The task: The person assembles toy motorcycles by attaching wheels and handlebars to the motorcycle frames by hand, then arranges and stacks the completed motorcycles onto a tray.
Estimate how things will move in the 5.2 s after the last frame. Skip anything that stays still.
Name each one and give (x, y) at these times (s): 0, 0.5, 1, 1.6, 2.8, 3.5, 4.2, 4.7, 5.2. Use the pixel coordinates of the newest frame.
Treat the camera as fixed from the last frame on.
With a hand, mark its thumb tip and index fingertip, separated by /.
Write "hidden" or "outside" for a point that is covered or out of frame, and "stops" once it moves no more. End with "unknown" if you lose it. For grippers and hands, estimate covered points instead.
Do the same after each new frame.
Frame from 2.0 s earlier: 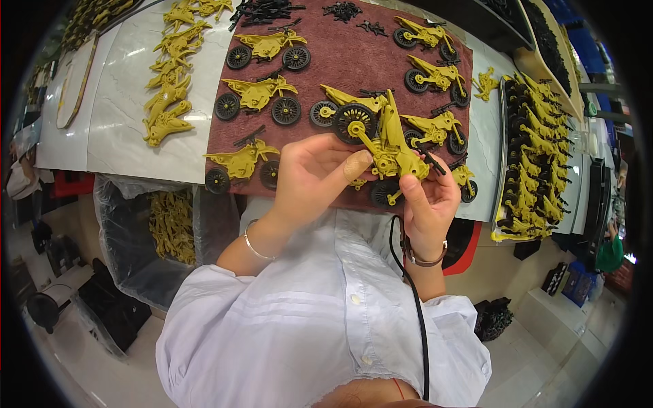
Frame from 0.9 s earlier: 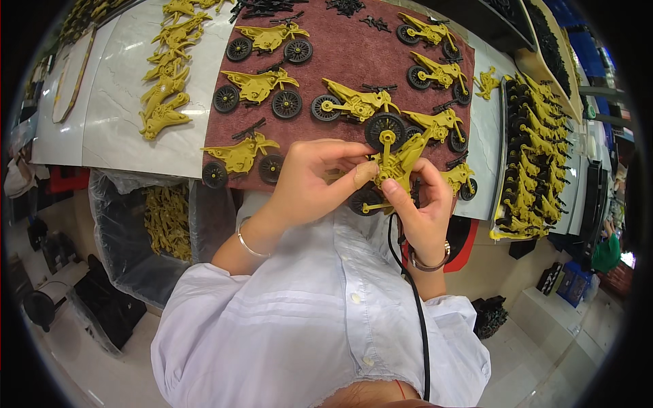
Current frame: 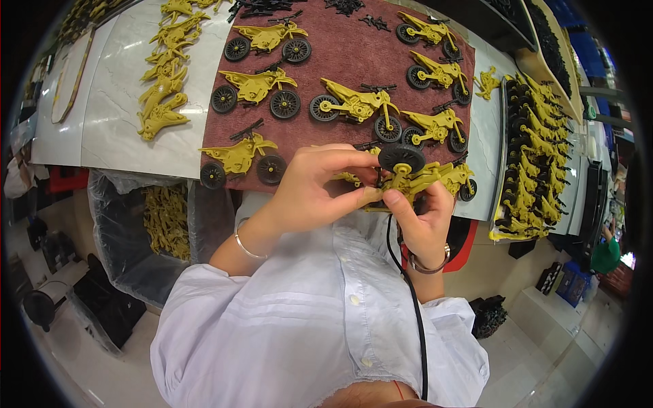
yellow toy motorcycle: (410, 182) (413, 180) (417, 180) (423, 192) (401, 189) (383, 170) (380, 172) (388, 133) (371, 55)
yellow motorcycle frame half: (487, 84) (487, 84) (487, 84) (487, 84) (487, 84) (487, 84) (487, 84) (487, 84) (488, 97)
left hand: (367, 195)/(376, 168) (378, 186)/(381, 161) (373, 190)/(377, 175) (379, 197)/(382, 180) (366, 208)/(370, 160) (374, 199)/(380, 157) (376, 200)/(380, 150) (384, 163)/(393, 121) (352, 28)/(346, 18)
right hand: (381, 199)/(393, 175) (386, 191)/(394, 174) (387, 191)/(396, 172) (392, 196)/(402, 179) (417, 198)/(431, 170) (409, 199)/(424, 162) (408, 195)/(425, 150) (422, 164)/(422, 125) (485, 110)/(489, 116)

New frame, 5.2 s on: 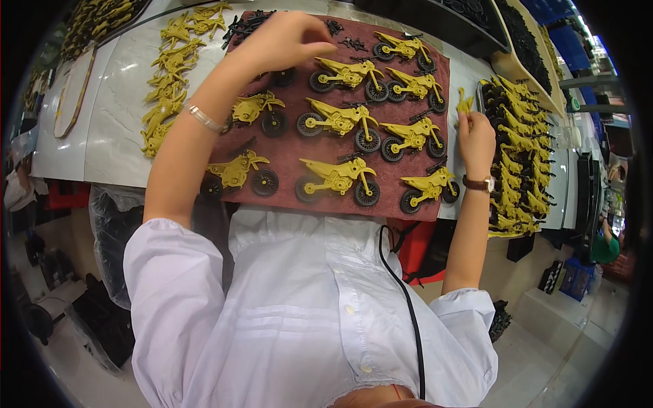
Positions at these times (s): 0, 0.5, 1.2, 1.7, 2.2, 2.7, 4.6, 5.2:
yellow toy motorcycle: (257, 64) (255, 64) (248, 43) (343, 142) (338, 160) (347, 165) stops
yellow motorcycle frame half: (464, 103) (460, 129) (474, 134) (368, 142) (344, 165) (350, 170) stops
left hand: (330, 51)/(325, 41) (229, 60)/(224, 51) (219, 35)/(243, 33) (281, 82)/(336, 118) (328, 142)/(337, 139) (338, 162)/(342, 143) (338, 177)/(336, 157) (322, 154)/(340, 141)
right hand: (462, 115)/(467, 121) (465, 145)/(472, 144) (479, 157)/(485, 152) (386, 159)/(393, 139) unknown

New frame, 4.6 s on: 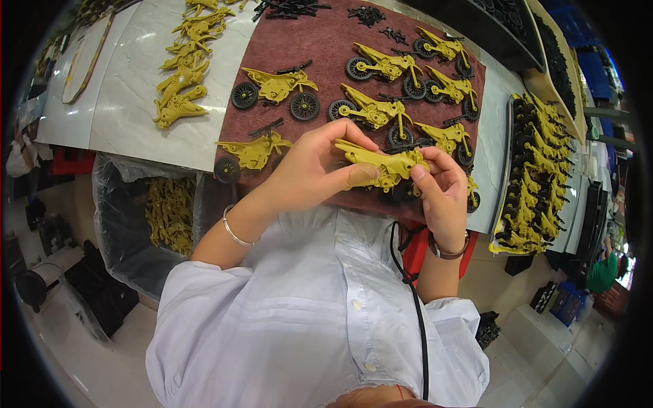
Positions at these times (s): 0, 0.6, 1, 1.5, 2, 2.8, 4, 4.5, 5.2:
yellow toy motorcycle: (386, 165) (389, 168) (387, 169) (381, 168) (407, 147) (405, 170) (410, 178) (407, 172) (400, 182)
yellow motorcycle frame half: (386, 170) (388, 172) (386, 173) (380, 172) (407, 150) (407, 171) (412, 179) (409, 172) hidden
left hand: (370, 174)/(370, 152) (359, 148)/(377, 136) (348, 138)/(369, 132) (363, 149)/(372, 137) (381, 169)/(381, 159) (373, 190)/(377, 181) (374, 192)/(378, 182) (371, 186)/(375, 180) (378, 187)/(382, 164)
right hand: (413, 173)/(416, 148) (414, 181)/(421, 155) (414, 183)/(417, 159) (403, 187)/(408, 158) (424, 175)/(432, 146) (403, 183)/(401, 173) (398, 198)/(397, 172) (398, 185)/(394, 164) (384, 199)/(390, 180)

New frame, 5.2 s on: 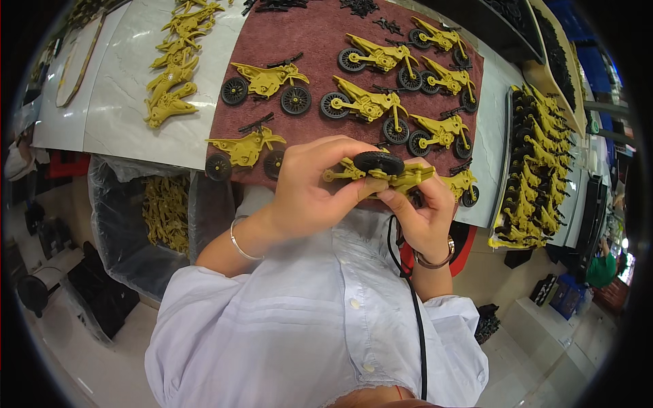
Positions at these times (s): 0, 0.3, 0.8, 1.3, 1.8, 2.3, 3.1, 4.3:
yellow toy motorcycle: (396, 177) (394, 179) (381, 186) (391, 193) (377, 168) (372, 167) (350, 50) (418, 74)
yellow motorcycle frame half: hidden hidden hidden hidden hidden hidden (160, 85) (174, 80)
left hand: (373, 183)/(376, 159) (371, 189)/(380, 159) (359, 200)/(370, 168) (363, 208)/(378, 180) (366, 193)/(374, 159) (370, 191)/(379, 156) (341, 64)/(351, 36) (169, 118)/(167, 78)
right hand: (380, 195)/(385, 175) (379, 199)/(386, 178) (378, 206)/(393, 170) (385, 212)/(401, 179) (402, 195)/(418, 156) (407, 189)/(415, 165) (403, 181)/(416, 146) (445, 88)/(449, 75)

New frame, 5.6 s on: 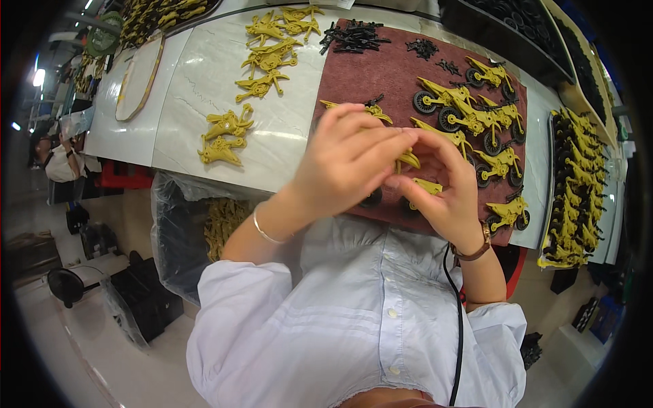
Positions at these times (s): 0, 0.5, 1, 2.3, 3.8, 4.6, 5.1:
yellow motorcycle frame half: (404, 158) (437, 156) (453, 173) (453, 160) (428, 174) (447, 156) (442, 156)
yellow toy motorcycle: (365, 110) (361, 118) (365, 117) (363, 117) (426, 168) (445, 152) (439, 153)
left hand: (385, 164)/(404, 138) (354, 107)/(360, 95) (366, 117)/(373, 106) (338, 96)/(347, 98) (412, 165)/(418, 153) (425, 181)/(429, 157) (419, 172)/(424, 162)
right hand: (401, 176)/(409, 132) (456, 176)/(461, 147) (470, 190)/(478, 164) (461, 179)/(475, 155) (445, 181)/(455, 155) (463, 178)/(465, 155) (448, 187)/(466, 159)

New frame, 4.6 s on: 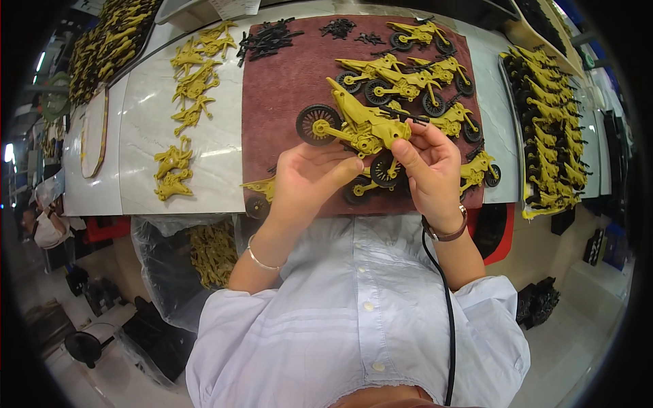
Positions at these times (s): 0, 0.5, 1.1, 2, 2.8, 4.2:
yellow motorcycle frame half: (369, 131) (363, 133) (366, 134) (387, 157) stops
yellow toy motorcycle: (367, 128) (361, 131) (364, 132) (383, 157) stops
left hand: (354, 164)/(355, 137) (345, 157)/(350, 144) (333, 148)/(338, 132) (356, 180)/(347, 148) (357, 174)/(352, 147) (357, 175)/(351, 149)
right hand: (395, 149)/(395, 123) (382, 163)/(396, 127) (381, 162)/(396, 131) (380, 180)/(382, 149) (374, 170)/(381, 152) (375, 173)/(375, 148)

